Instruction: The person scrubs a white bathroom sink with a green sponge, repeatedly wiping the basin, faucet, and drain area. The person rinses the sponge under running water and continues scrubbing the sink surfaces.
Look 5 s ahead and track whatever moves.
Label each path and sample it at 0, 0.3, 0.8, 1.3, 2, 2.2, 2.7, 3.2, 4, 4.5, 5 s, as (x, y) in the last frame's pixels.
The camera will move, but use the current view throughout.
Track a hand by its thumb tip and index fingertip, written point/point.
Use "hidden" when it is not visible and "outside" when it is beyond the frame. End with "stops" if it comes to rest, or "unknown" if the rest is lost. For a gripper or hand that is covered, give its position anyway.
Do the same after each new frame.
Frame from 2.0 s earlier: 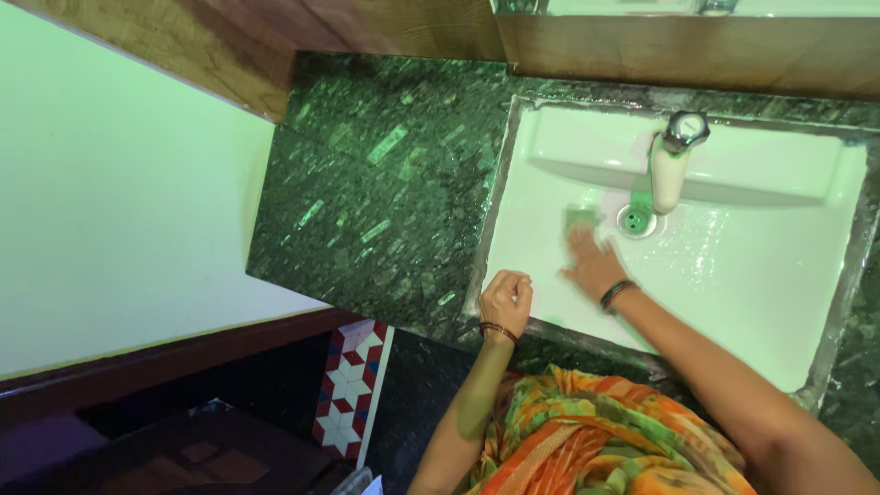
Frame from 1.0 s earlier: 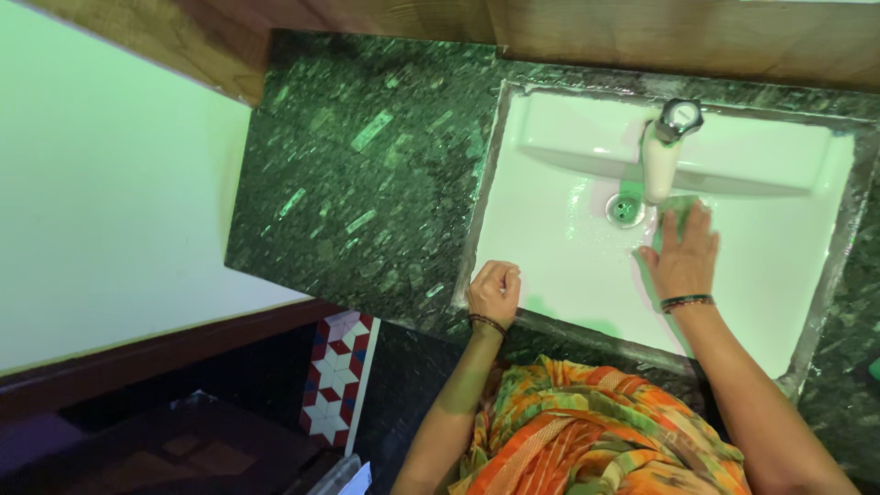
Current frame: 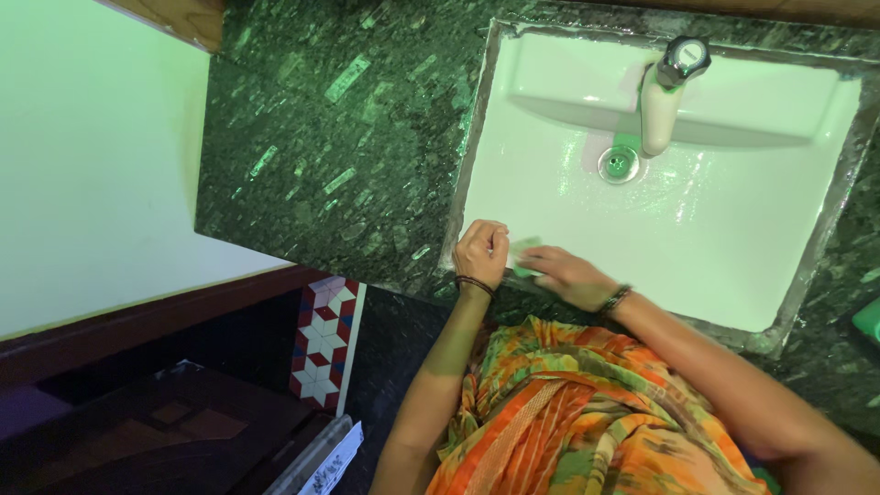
green scouring sponge: (525, 257) (702, 276) (590, 211) (732, 290) (776, 197) (747, 161) (711, 182) (629, 166) (517, 160) (497, 201) hidden
right hand: (541, 283)/(525, 264) (706, 296)/(699, 286) (567, 254)/(573, 217) (677, 314)/(713, 285) (712, 242)/(754, 201) (657, 199)/(715, 160) (654, 243)/(690, 200) (596, 213)/(621, 171) (521, 186)/(509, 167) (512, 219)/(488, 193) (651, 169)/(656, 150)

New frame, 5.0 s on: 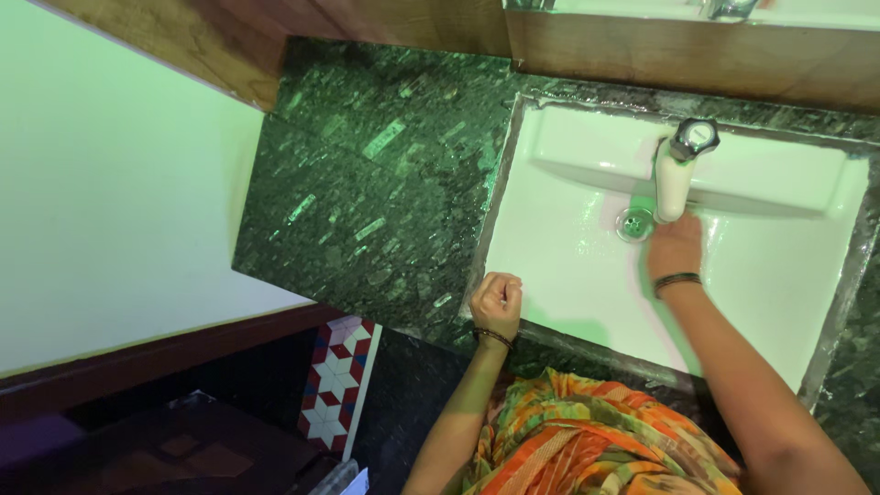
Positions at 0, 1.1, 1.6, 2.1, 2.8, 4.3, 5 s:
green scouring sponge: hidden (640, 218) (641, 217) (640, 222) (648, 248) (608, 216) (732, 241)
right hand: (658, 224)/(662, 207) (639, 258)/(630, 228) (641, 264)/(628, 225) (625, 274)/(632, 233) (615, 290)/(648, 251) (569, 266)/(598, 221) (707, 264)/(708, 247)

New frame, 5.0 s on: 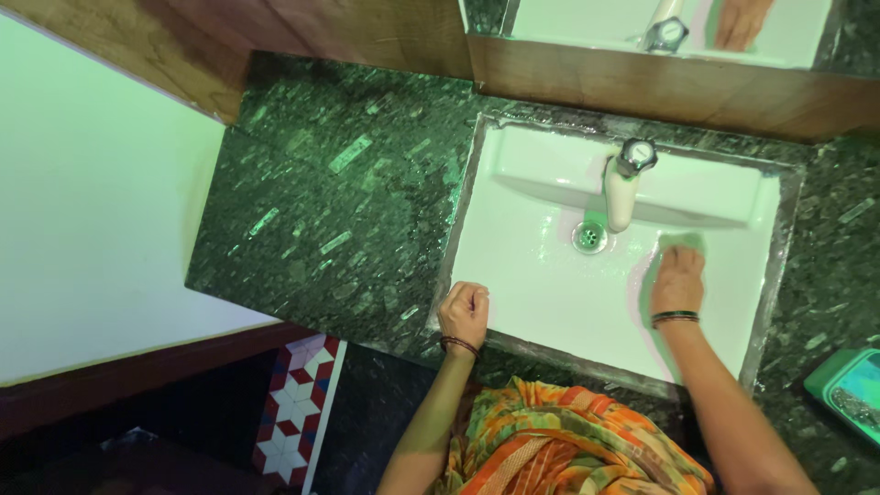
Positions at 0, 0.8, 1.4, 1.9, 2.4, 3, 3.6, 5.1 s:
green scouring sponge: (681, 246) (569, 195) (715, 226) (637, 198) (498, 187) (569, 197) (639, 206) (558, 207)
left hand: (478, 288)/(482, 291) (490, 291)/(492, 294) (522, 299)/(538, 268) (519, 293)/(537, 263) (526, 283)/(548, 261) (531, 291)/(553, 269) (517, 291)/(540, 270) (521, 312)/(525, 295)
right hand: (660, 268)/(660, 252) (603, 199)/(600, 193) (695, 231)/(710, 229) (631, 196)/(642, 192) (504, 192)/(508, 189) (601, 206)/(609, 197) (643, 209)/(647, 207) (520, 218)/(551, 201)

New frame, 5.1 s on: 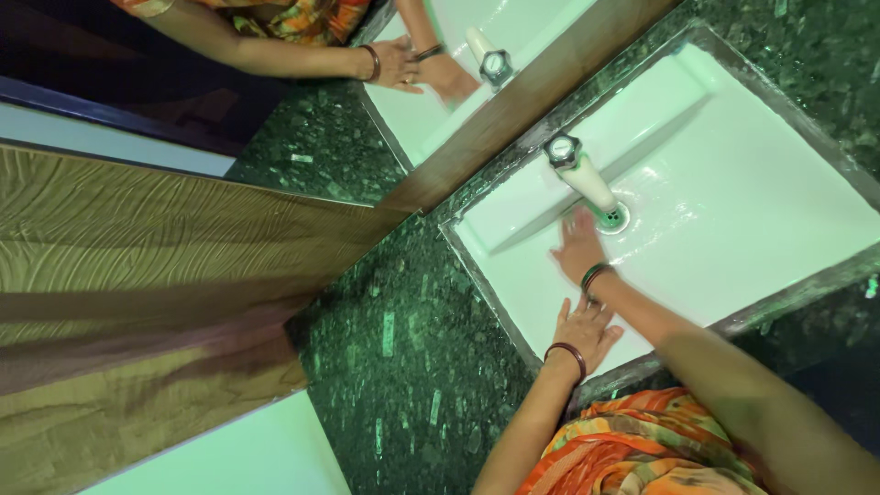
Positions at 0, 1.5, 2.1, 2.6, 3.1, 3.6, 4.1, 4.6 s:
green scouring sponge: (572, 219) (636, 195) (683, 215) (683, 215) (670, 220) (650, 238) (729, 184) (714, 165)
left hand: (613, 331)/(608, 312) (618, 328)/(615, 298) (618, 328)/(617, 297) (617, 328)/(617, 299) (620, 326)/(620, 296) (613, 315)/(615, 287) (626, 302)/(622, 276) (625, 304)/(615, 278)
right hand: (551, 251)/(565, 217) (637, 217)/(639, 211) (634, 253)/(633, 214) (606, 245)/(617, 217) (651, 284)/(659, 234) (620, 284)/(640, 236) (695, 238)/(721, 185) (691, 230)/(705, 173)

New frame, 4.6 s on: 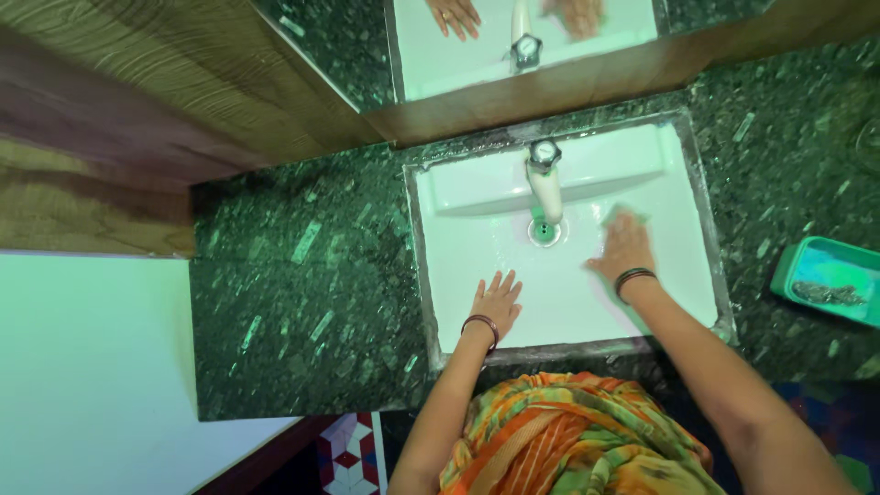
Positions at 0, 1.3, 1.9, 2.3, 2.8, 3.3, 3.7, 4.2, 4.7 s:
green scouring sponge: (626, 220) (611, 233) (573, 238) (542, 287) (542, 287) (542, 287) (542, 287) (590, 213) (497, 277)
left hand: (518, 307)/(518, 283) (527, 307)/(527, 284) (516, 302)/(510, 264) (517, 302)/(512, 264) (517, 303)/(514, 264) (517, 302)/(515, 265) (517, 303)/(518, 267) (516, 305)/(516, 269) (480, 276)/(467, 248)
right hand: (588, 265)/(616, 224) (586, 277)/(606, 234) (560, 284)/(571, 241) (558, 244)/(558, 228) (558, 261)/(555, 238) (556, 257)/(561, 235) (555, 258)/(562, 235) (567, 269)/(577, 225) (512, 311)/(494, 282)

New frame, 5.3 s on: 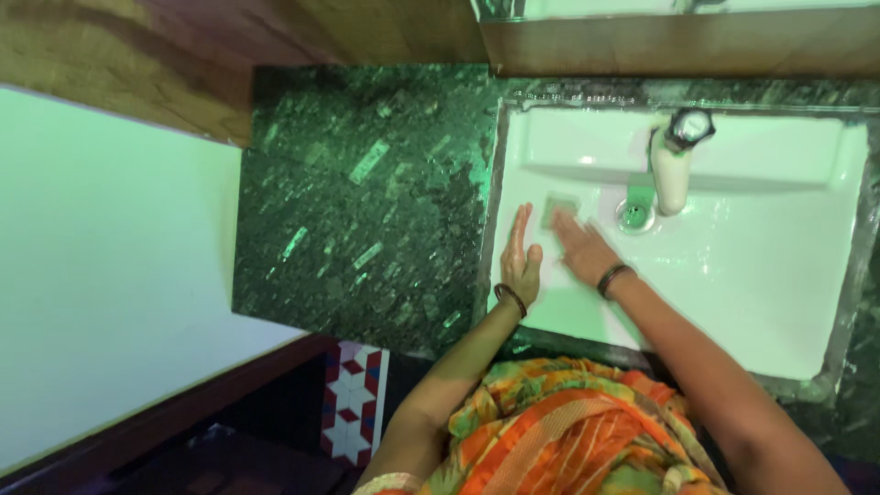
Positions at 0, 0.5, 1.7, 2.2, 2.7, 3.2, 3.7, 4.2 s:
green scouring sponge: (560, 212) (542, 302) (663, 319) (792, 306) (724, 296) (656, 208) (723, 234) (633, 252)
left hand: (537, 245)/(520, 205) (543, 220)/(548, 185) (582, 253)/(591, 241) (582, 267)/(589, 257) (579, 267)/(589, 255) (579, 270)/(588, 259) stops
right hand: (563, 261)/(554, 223) (550, 326)/(534, 299) (660, 352)/(660, 334) (788, 318)/(789, 314) (739, 305)/(724, 294) (631, 239)/(640, 211) (706, 251)/(712, 247) (634, 265)/(632, 256)

